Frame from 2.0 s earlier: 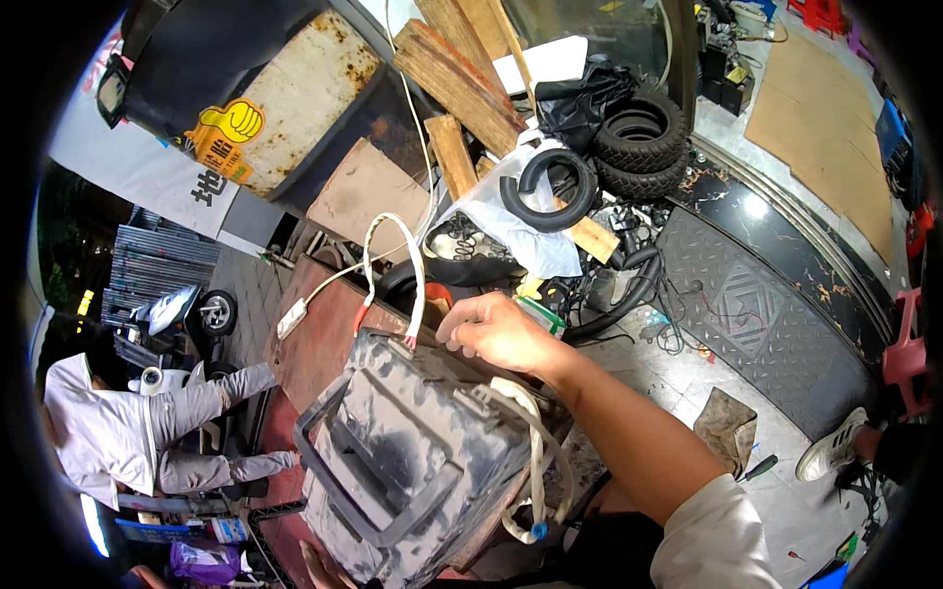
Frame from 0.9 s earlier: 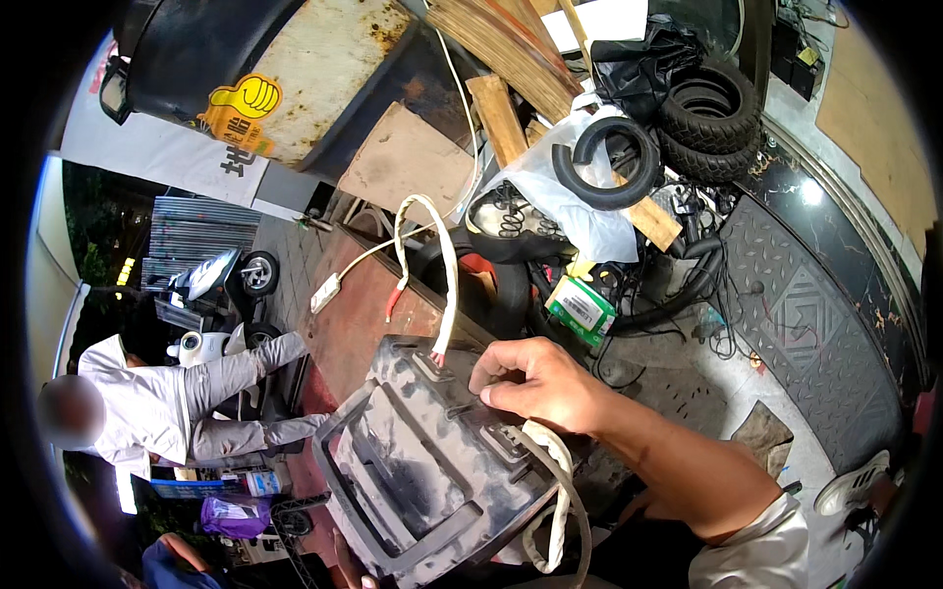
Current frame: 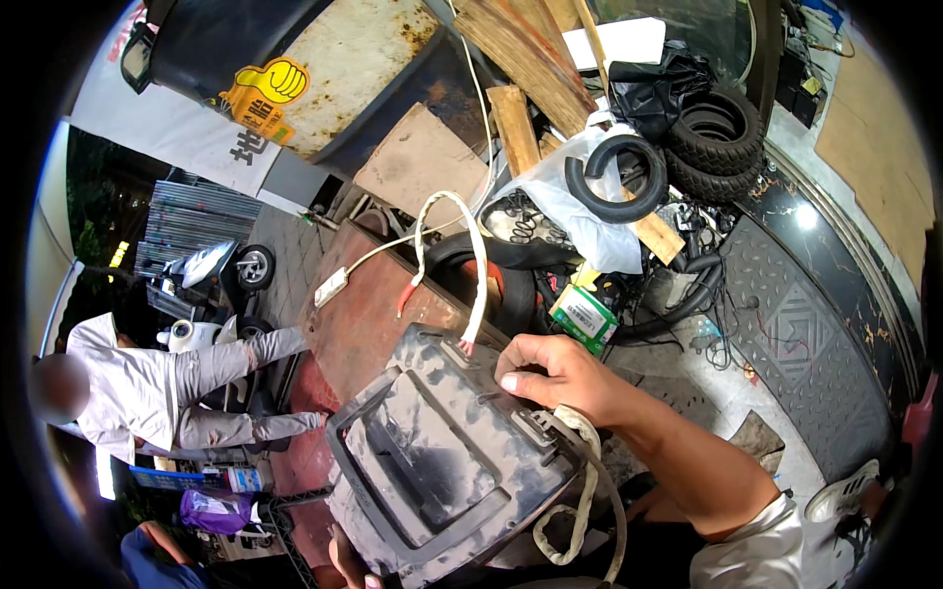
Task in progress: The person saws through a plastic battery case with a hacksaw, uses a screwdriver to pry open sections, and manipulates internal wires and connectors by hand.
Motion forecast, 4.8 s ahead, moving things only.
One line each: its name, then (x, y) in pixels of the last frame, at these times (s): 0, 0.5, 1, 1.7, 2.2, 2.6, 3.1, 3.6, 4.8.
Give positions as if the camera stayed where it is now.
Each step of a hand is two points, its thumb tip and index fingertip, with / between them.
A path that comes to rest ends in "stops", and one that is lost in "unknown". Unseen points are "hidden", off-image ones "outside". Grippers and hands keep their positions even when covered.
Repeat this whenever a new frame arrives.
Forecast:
dusty black plastic battery case with handles and cables: (446, 454) (446, 454) (400, 504) (350, 563) (401, 498) (403, 505) (467, 460) (462, 454) outside
left hand: (368, 574)/(358, 550) (372, 578)/(363, 545) outside/(378, 586) (349, 575)/(355, 557) (433, 501)/(461, 485) (435, 504)/(459, 487) (377, 493)/(426, 481) (356, 530)/(388, 503) outside
right hand: (508, 389)/(502, 383) (587, 337)/(594, 326) (661, 469)/(664, 472) outside/(364, 571) (333, 571)/(381, 577) (331, 582)/(379, 586) (771, 351)/(757, 374) (582, 320)/(593, 326) outside

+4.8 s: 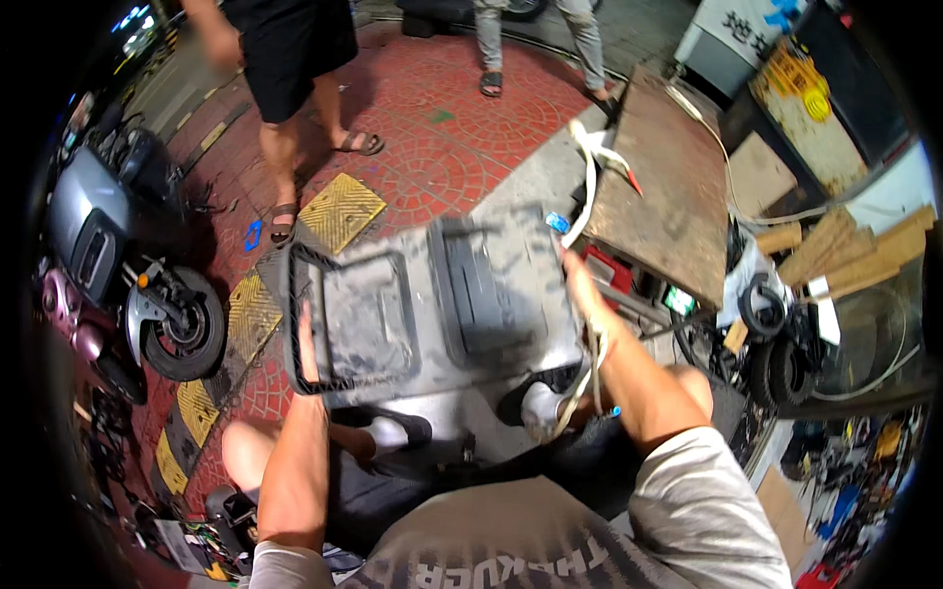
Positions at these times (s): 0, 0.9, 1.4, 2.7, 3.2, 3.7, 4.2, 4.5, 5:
dusty black plastic battery case with handles and cables: (435, 306) (427, 344) (440, 351) (420, 335) (428, 330) (425, 332) (431, 340) (428, 337) (448, 342)
left hand: (307, 300)/(339, 295) (339, 328)/(372, 327) (360, 346)/(372, 361) (372, 329)/(385, 350) (376, 332)/(390, 353) (377, 327)/(389, 351) (357, 309)/(371, 331) (348, 299)/(361, 324) (367, 321)/(376, 353)
right hand: (557, 244)/(521, 256) (512, 311)/(497, 315) (515, 317)/(522, 338) (481, 309)/(477, 338) (493, 308)/(488, 338) (484, 303)/(481, 333) (501, 286)/(492, 311) (492, 278)/(484, 304) (446, 323)/(446, 344)

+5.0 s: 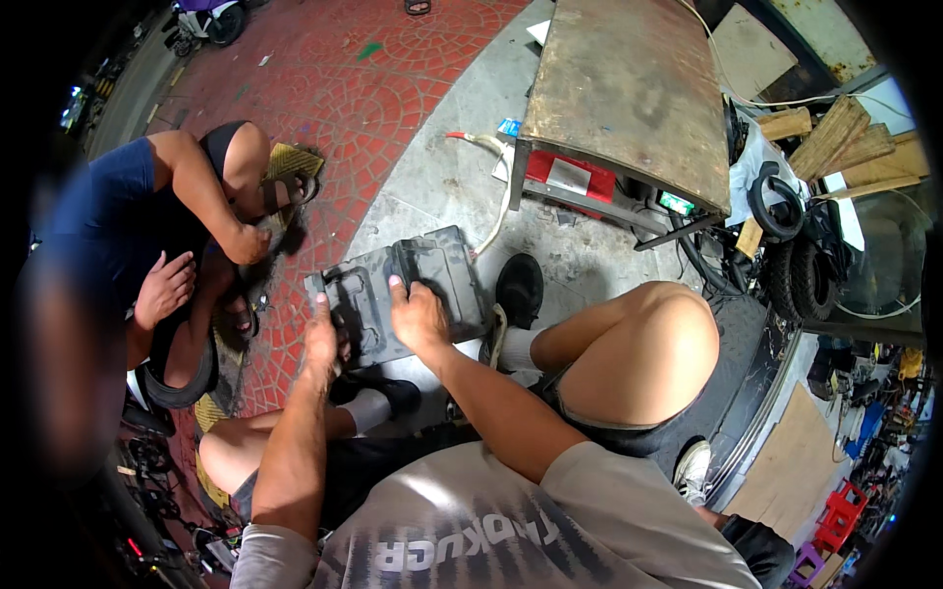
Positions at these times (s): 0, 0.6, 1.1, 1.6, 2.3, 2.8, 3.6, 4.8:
dusty black plastic battery case with handles and cables: (401, 297) (383, 302) (395, 295) (383, 299) (300, 317) (327, 305) (335, 317) (349, 315)
left hand: (317, 293)/(337, 323) (332, 307)/(354, 316) (312, 315)/(327, 312) (318, 301)/(347, 301) (275, 275)/(296, 300) (309, 259)/(278, 241) (312, 258)/(283, 236) (339, 249)/(320, 222)
right hand: (395, 276)/(406, 296) (412, 280)/(433, 264) (309, 303)/(311, 322) (339, 293)/(338, 320) (292, 263)/(295, 314) (400, 247)/(384, 305) (434, 260)/(412, 310) (412, 203)/(414, 235)

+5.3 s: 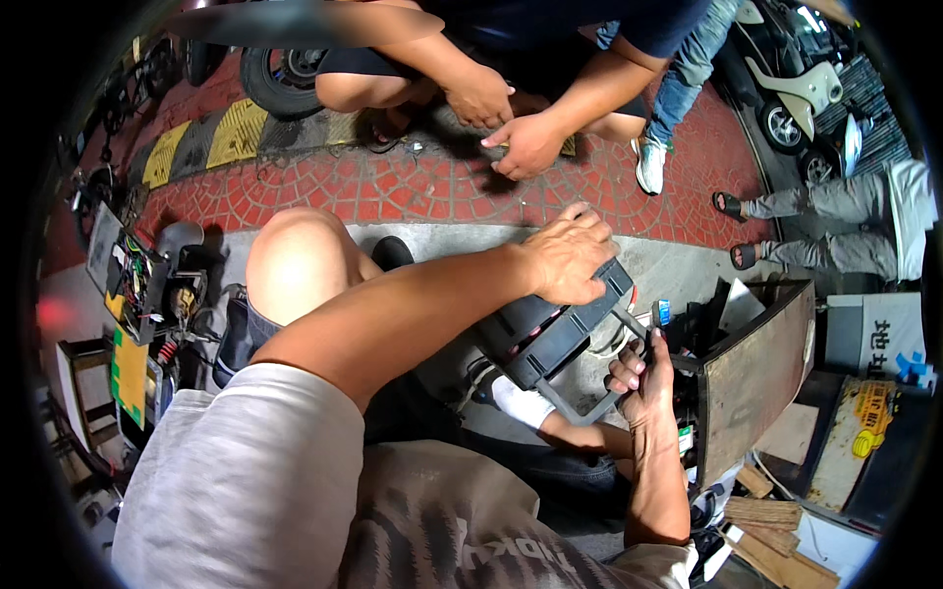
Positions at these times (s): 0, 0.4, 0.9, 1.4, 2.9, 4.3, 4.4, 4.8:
dusty black plastic battery case with handles and cables: (548, 317) (540, 319) (532, 308) (535, 326) (533, 314) (546, 307) (538, 297) (520, 278)
left hand: (594, 286)/(611, 250) (591, 282)/(616, 250) (575, 283)/(609, 242) (594, 291)/(600, 247) (596, 283)/(610, 261) (598, 258)/(595, 250) (601, 288)/(593, 273) (567, 280)/(545, 290)
right hand: (657, 329)/(643, 351) (656, 331)/(641, 351) (647, 335)/(619, 346) (617, 280)/(615, 290) (604, 296)/(595, 281) (612, 266)/(600, 266) (613, 264)/(600, 263) (544, 289)/(551, 295)

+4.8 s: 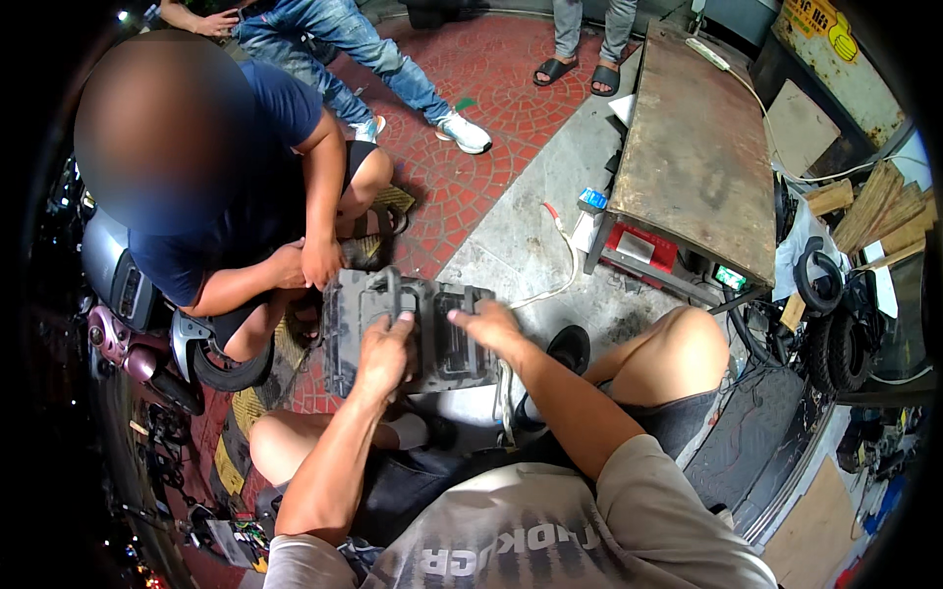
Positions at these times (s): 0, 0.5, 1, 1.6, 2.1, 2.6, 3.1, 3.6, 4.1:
dusty black plastic battery case with handles and cables: (413, 334) (436, 330) (465, 323) (456, 323) (464, 304) (402, 307) (406, 295) (390, 307) (375, 324)
left hand: (409, 312)/(410, 332) (382, 314)/(383, 334) (425, 315)/(413, 323) (504, 296)/(515, 310) (390, 273)/(394, 302) (319, 282)/(323, 307) (325, 281)/(338, 299) (306, 331)/(323, 341) (299, 347)/(314, 362)
right hand: (452, 316)/(477, 306) (481, 291)/(486, 306) (502, 290)/(504, 304) (576, 301)/(573, 311) (525, 282)/(537, 308) (420, 274)/(449, 230) (388, 234)/(398, 217) (351, 261)/(363, 242) (340, 283)/(353, 262)

